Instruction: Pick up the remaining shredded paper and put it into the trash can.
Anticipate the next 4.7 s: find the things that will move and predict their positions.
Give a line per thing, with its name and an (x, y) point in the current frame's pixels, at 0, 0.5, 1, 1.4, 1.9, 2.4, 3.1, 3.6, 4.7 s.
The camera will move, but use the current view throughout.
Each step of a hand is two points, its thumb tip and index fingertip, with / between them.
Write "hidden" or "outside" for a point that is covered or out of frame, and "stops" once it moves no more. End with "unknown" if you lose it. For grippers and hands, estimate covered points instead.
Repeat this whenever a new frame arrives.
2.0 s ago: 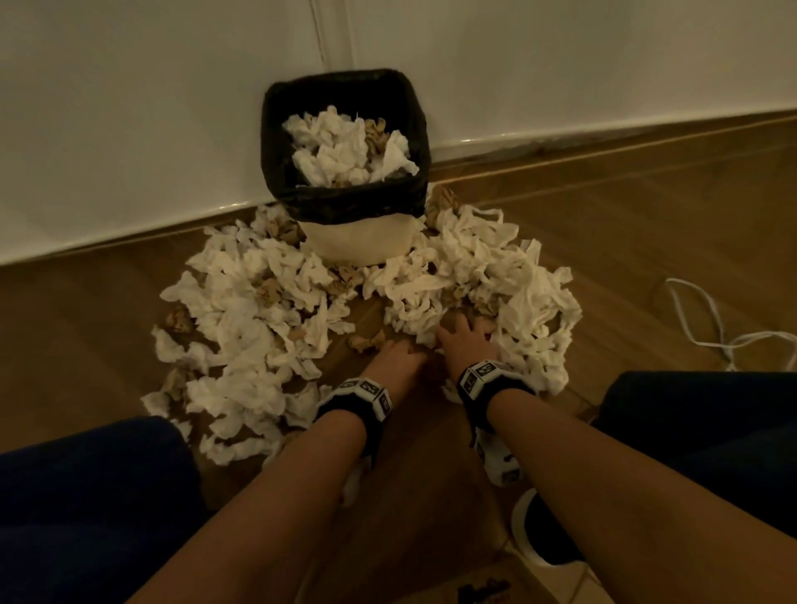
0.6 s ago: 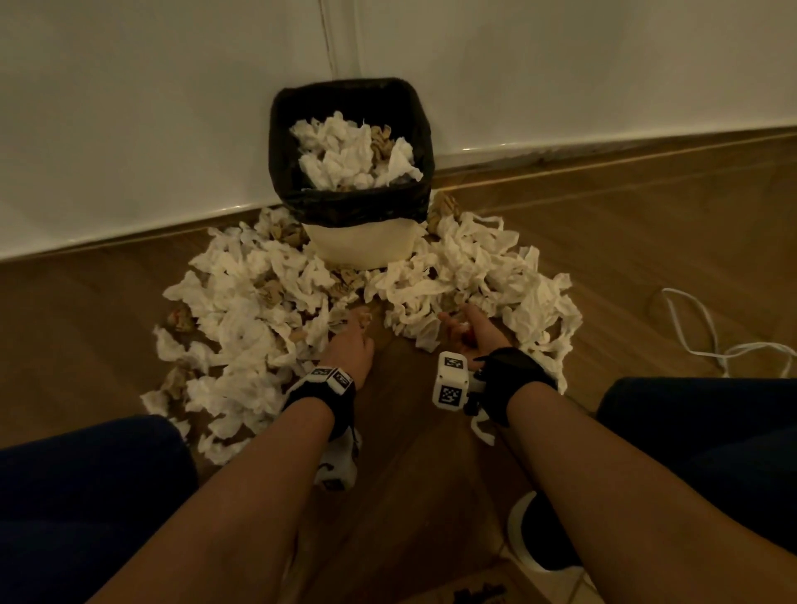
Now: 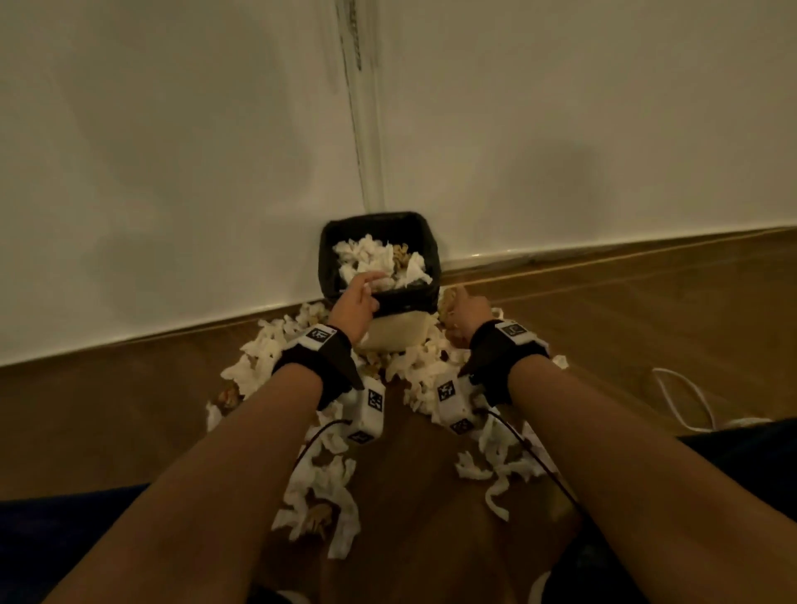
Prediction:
crumpled brown paper scrap: (367, 305) (349, 214) (400, 244) stops
handful of white and brown paper: hidden hidden hidden hidden (485, 415) (479, 402) (482, 404) (471, 388) (483, 389)
left hand: (367, 289)/(384, 281) (354, 214)/(345, 196) (349, 207)/(351, 225) (385, 287)/(401, 301) (408, 416)/(422, 419) (468, 452)/(465, 436) (471, 485)/(463, 464) (456, 454)/(451, 441) (441, 427)/(442, 414)
right hand: (450, 291)/(439, 307) (394, 211)/(399, 211) (416, 219)/(413, 220) (487, 276)/(480, 272) (502, 390)/(499, 392) (473, 430)/(479, 405) (490, 441)/(491, 435) (454, 402)/(463, 420) (474, 421)/(474, 413)

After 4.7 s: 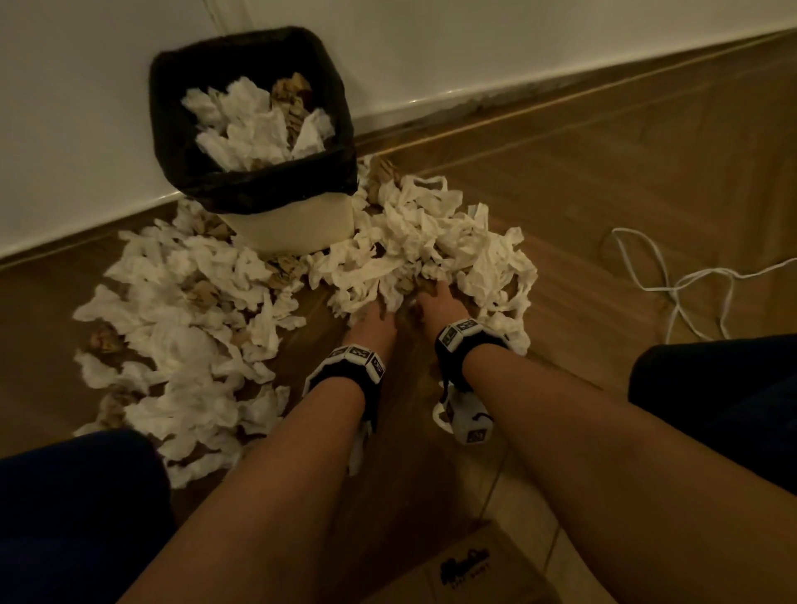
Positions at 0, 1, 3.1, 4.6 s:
handful of white paper shreds: (384, 296) (323, 282) (256, 130) hidden
handful of white and brown paper: (430, 280) (420, 252) (270, 135) hidden
left hand: (385, 331)/(385, 315) (321, 256)/(319, 265) (249, 144)/(242, 155) (467, 396)/(464, 386)
right hand: (421, 318)/(421, 308) (429, 197)/(424, 241) (269, 134)/(284, 142) (474, 355)/(495, 319)

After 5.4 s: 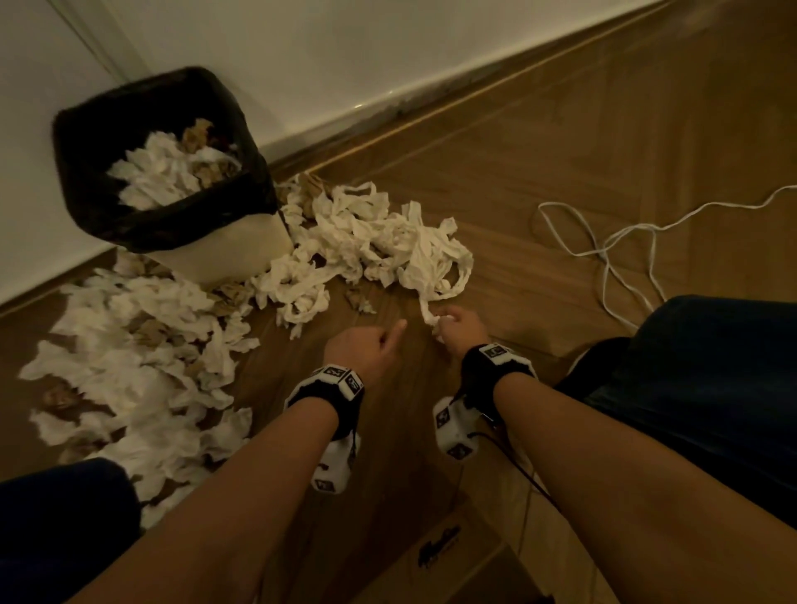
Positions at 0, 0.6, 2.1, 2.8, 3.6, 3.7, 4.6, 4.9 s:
bunch of white paper strips: (437, 321) (424, 318) hidden (221, 135) (199, 169) stops
wad of white and brown paper: hidden hidden (228, 466) (228, 466) hidden hidden (178, 470) (185, 469)
crumpled white tissue piece: hidden hidden hidden hidden hidden hidden (262, 483) (251, 461)
left hand: (402, 323)/(379, 360) (360, 320)/(364, 285) (35, 135)/(38, 131) (63, 84)/(104, 120) (59, 329)/(102, 331) (109, 383)/(140, 388) (227, 465)/(214, 457) (223, 462)/(212, 460)
right hand: (441, 317)/(429, 316) (426, 313)/(426, 310) (166, 20)/(147, 70) (179, 39)/(174, 90) (237, 253)/(239, 278) (240, 313)/(253, 332) (257, 469)/(229, 440) (260, 446)/(251, 437)

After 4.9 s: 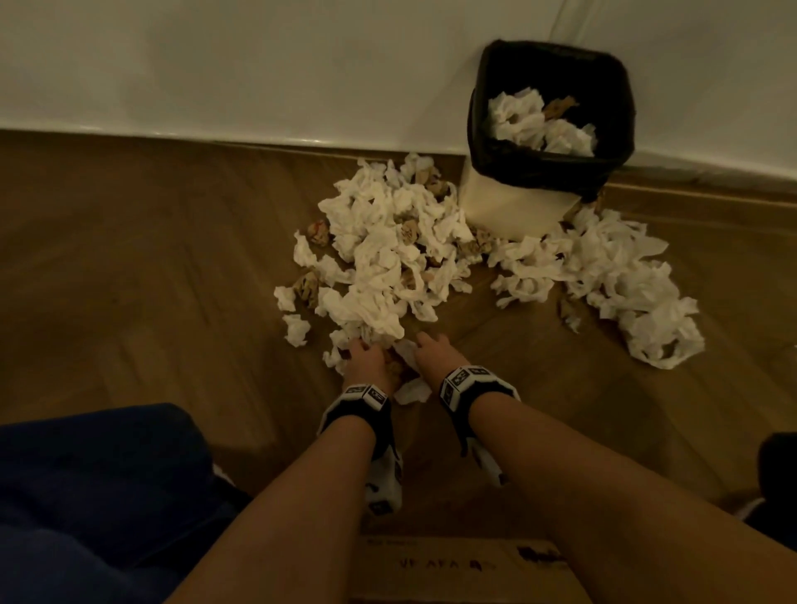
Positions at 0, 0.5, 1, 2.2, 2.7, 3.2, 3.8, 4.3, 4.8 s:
wad of white and brown paper: (361, 344) (362, 341) (383, 268) hidden (537, 109) (549, 94) stops
crumpled white tissue piece: (410, 374) (423, 344) (489, 284) hidden (595, 110) (572, 139) stops
short white paper strip: hidden hidden (472, 349) (472, 349) (472, 349) (472, 349) (472, 349) (475, 370) (482, 348)
small bunch of white paper shreds: hidden hidden hidden hidden hidden hidden (420, 300) (408, 316) (405, 318)
left hand: (397, 360)/(383, 352) (394, 359)/(380, 340) (410, 312)/(416, 292) outside/(548, 66) (543, 15)/(525, 52) (502, 159)/(522, 167) (430, 319)/(432, 304) (407, 343)/(424, 321) (408, 333)/(418, 328)
right hand: (426, 368)/(417, 356) (443, 335)/(436, 329) (502, 297)/(500, 297) (692, 59)/(683, 70) (688, 37)/(615, 70) (664, 190)/(637, 185) (477, 353)/(453, 326) (472, 373)/(452, 357) (484, 350)/(468, 345)

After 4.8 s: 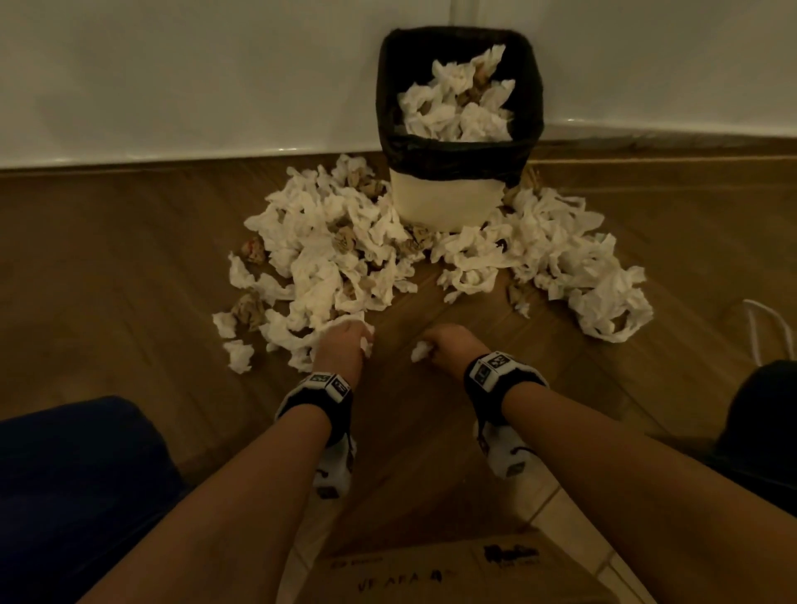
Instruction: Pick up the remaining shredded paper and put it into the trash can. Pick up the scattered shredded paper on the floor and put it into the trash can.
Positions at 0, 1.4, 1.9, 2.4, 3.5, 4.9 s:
short white paper strip: (422, 351) (555, 5) (489, 69) hidden hidden hidden
small bunch of white paper shreds: (351, 328) (408, 45) (435, 96) hidden hidden hidden
small white paper wad: (238, 355) (238, 355) (238, 355) (238, 355) (238, 355) (284, 360)
twisted white paper strip: hidden (348, 341) (348, 341) (348, 341) (348, 341) (378, 350)
left hand: (355, 343)/(367, 336) (397, 44)/(408, 15) (419, 84)/(427, 92) (337, 168)/(360, 156) (326, 363)/(277, 324) (293, 348)/(290, 359)
right hand: (434, 349)/(420, 346) (535, 33)/(519, 29) (485, 100)/(484, 102) (464, 142)/(447, 145) (357, 359)/(348, 338) (393, 344)/(398, 337)

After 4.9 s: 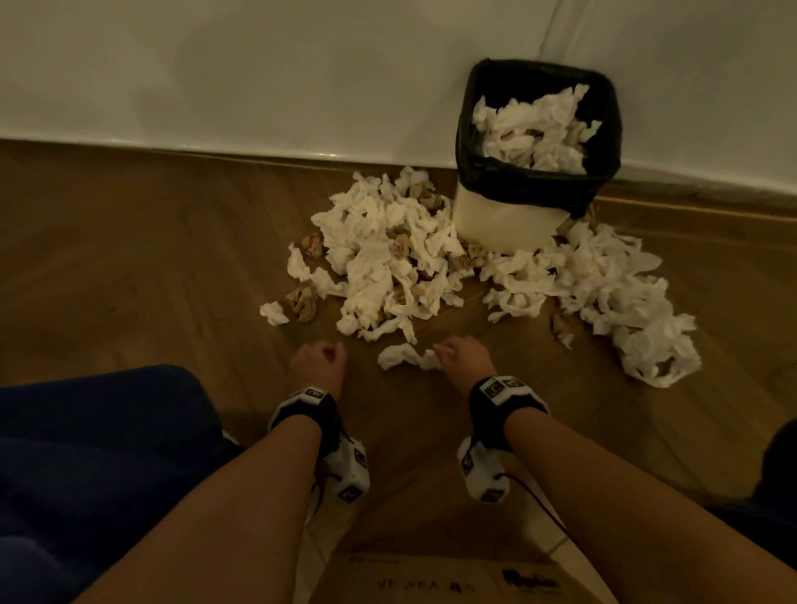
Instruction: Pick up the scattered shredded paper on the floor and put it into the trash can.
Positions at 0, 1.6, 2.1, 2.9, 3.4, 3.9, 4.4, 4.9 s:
small white paper wad: (329, 352) (480, 147) (527, 107) hidden hidden hidden hidden hidden
twisted white paper strip: (411, 357) hidden (578, 114) (521, 144) hidden hidden hidden hidden
small white paper shred: hidden hidden hidden hidden hidden (436, 295) (426, 297) (442, 350)
left hand: (338, 342)/(332, 353) (471, 148)/(501, 141) (508, 93)/(526, 99) (519, 135)/(520, 143) (396, 237)/(404, 227) (390, 345)/(389, 322) (405, 339)/(394, 348) (343, 335)/(326, 316)
right hand: (435, 353)/(439, 347) (635, 110)/(611, 147) (599, 109)/(595, 94) (552, 119)/(543, 141) (510, 246)/(504, 251) (440, 338)/(436, 330) (428, 326)/(421, 299) (450, 340)/(443, 328)

